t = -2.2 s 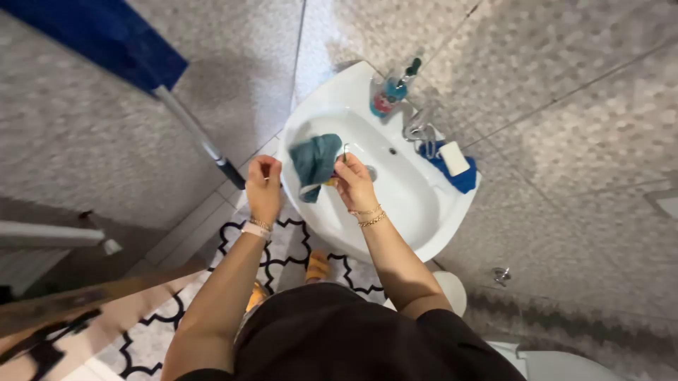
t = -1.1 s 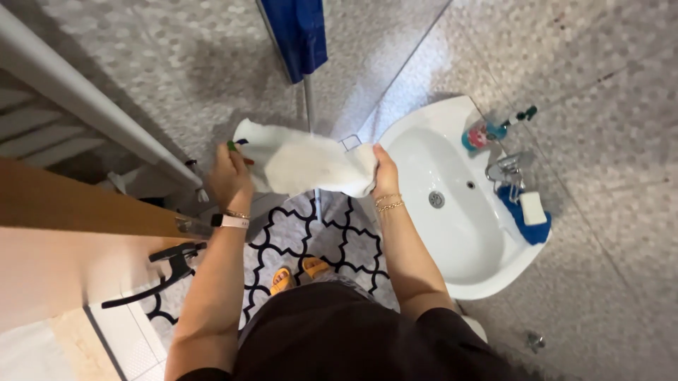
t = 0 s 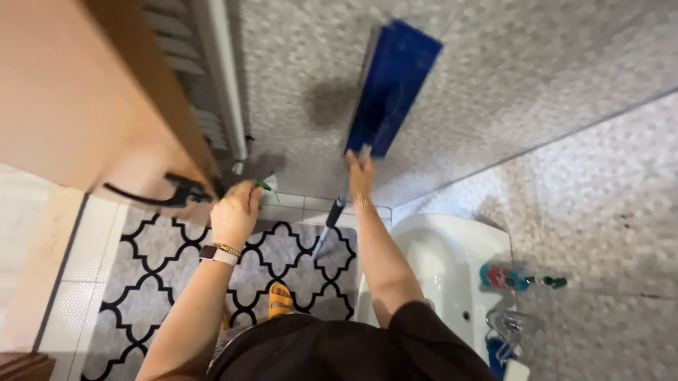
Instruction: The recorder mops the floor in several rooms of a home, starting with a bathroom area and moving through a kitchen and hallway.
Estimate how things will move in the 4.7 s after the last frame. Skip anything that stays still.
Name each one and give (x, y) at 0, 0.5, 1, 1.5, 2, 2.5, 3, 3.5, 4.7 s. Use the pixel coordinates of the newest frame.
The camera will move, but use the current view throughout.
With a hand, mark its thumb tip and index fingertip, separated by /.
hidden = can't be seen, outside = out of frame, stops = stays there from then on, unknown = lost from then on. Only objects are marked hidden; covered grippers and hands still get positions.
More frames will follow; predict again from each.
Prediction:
blue flat mop with metal handle: (358, 169) (242, 255) outside outside outside outside outside outside outside
teal and white mop pad: (267, 186) (226, 281) (96, 304) (8, 303) outside outside outside outside outside
left hand: (258, 188)/(252, 184) (206, 270)/(197, 250) outside outside outside outside outside outside outside
right hand: (349, 152)/(350, 159) (239, 250)/(249, 258) outside outside outside outside outside outside outside

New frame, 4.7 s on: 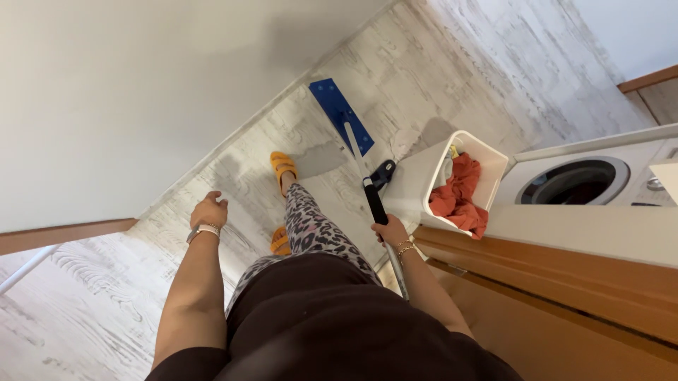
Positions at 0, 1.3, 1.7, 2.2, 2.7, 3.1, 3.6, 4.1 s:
blue flat mop with metal handle: (374, 201) (356, 191) (351, 187) (342, 183) (342, 181) (347, 174) (350, 148) (314, 160)
left hand: (224, 200)/(217, 193) (282, 209)/(275, 204) (274, 220)/(268, 216) (289, 206)/(283, 200) (288, 202)/(284, 197) (295, 195)/(291, 190) (328, 174)/(327, 164) (382, 137)/(383, 123)
right hand: (371, 226)/(378, 224) (362, 212)/(368, 202) (357, 208)/(362, 204) (348, 201)/(355, 201) (347, 198)/(353, 198) (355, 190)/(358, 187) (377, 147)/(382, 146) (384, 108)/(395, 86)

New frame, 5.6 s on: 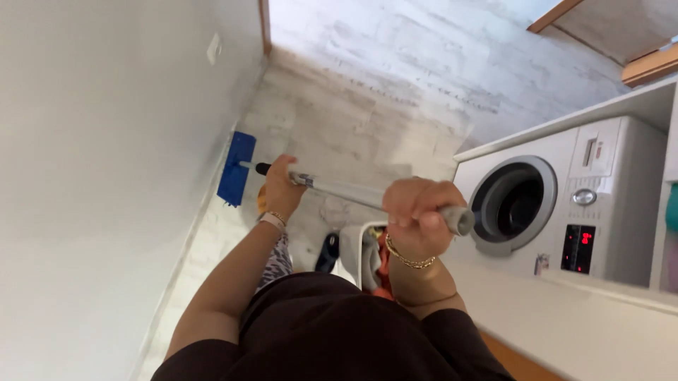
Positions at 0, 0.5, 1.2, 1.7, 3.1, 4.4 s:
blue flat mop with metal handle: (265, 169) outside outside outside outside outside
left hand: (306, 180)/(296, 160) (325, 49)/(334, 54) outside outside outside outside
right hand: (429, 218)/(419, 213) outside outside outside outside unknown

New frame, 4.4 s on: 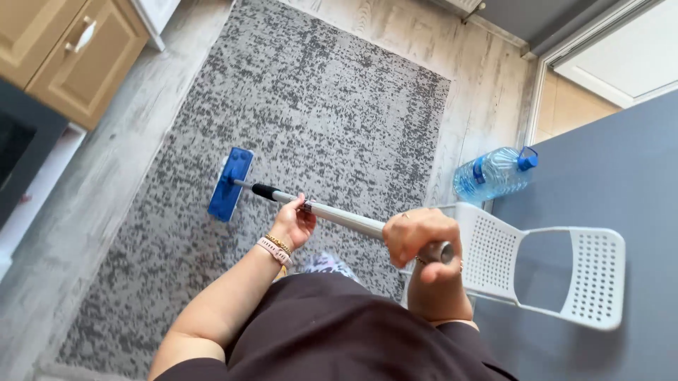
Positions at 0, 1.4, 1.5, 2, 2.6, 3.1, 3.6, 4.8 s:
blue flat mop with metal handle: (265, 192) outside outside outside outside outside outside outside
left hand: (301, 193)/(304, 199) outside outside outside outside outside outside outside
right hand: (434, 276)/(415, 255) outside outside outside outside outside outside outside

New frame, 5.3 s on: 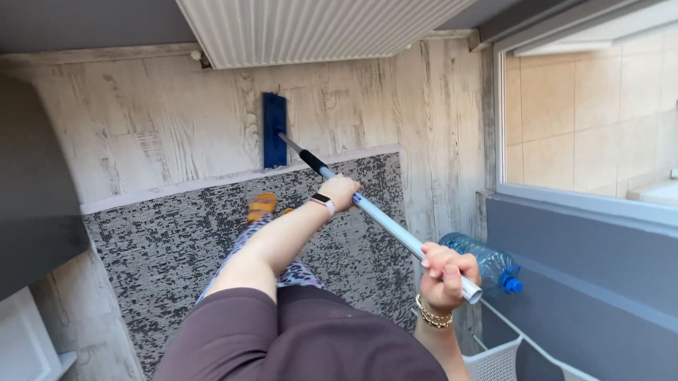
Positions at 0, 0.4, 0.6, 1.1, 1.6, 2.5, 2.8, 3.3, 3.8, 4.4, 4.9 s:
blue flat mop with metal handle: (312, 161) (216, 146) (208, 137) (328, 97) (450, 104) (375, 138) (274, 135) (327, 152) (473, 152) (553, 175) (578, 108)
left hand: (355, 204)/(353, 197) (261, 184)/(259, 176) (241, 168)/(241, 164) (350, 130)/(338, 128) (433, 145)/(436, 141) (372, 175)/(376, 172) (281, 170)/(283, 163) (336, 186)/(335, 177) (464, 184)/(451, 178) (514, 218)/(517, 212) (520, 158)/(517, 149)
right hand: (453, 267)/(449, 270) (337, 216)/(338, 217) (302, 210)/(309, 209) (462, 146)/(460, 153) (587, 190)/(575, 198) (499, 245)/(493, 248) (374, 213)/(372, 218) (452, 222)/(451, 226) (608, 242)/(602, 245) (676, 279)/(662, 284) outside

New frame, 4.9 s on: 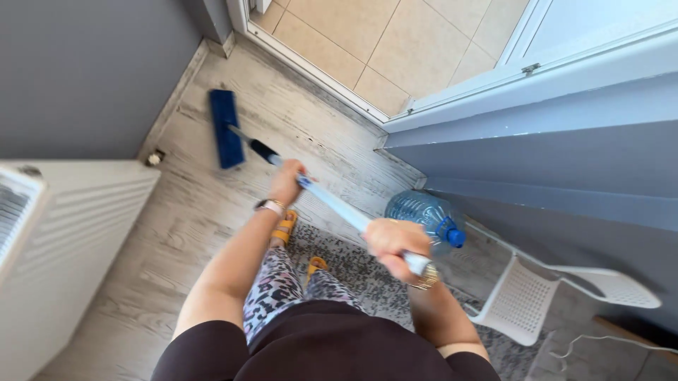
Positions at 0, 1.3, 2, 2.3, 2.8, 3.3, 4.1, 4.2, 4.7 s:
blue flat mop with metal handle: (264, 151) (405, 227) (443, 254) (428, 242) (380, 256) (343, 249) (398, 278) (386, 279) (316, 275)
left hand: (314, 178)/(302, 174) (403, 274)/(406, 261) (429, 284)/(433, 280) (418, 291)/(412, 278) (386, 315)/(383, 308) (362, 301)/(358, 297) (415, 313)/(417, 306) (409, 316)/(412, 311) (352, 324)/(354, 315)
right hand: (383, 256)/(391, 258) outside outside outside outside outside outside outside outside

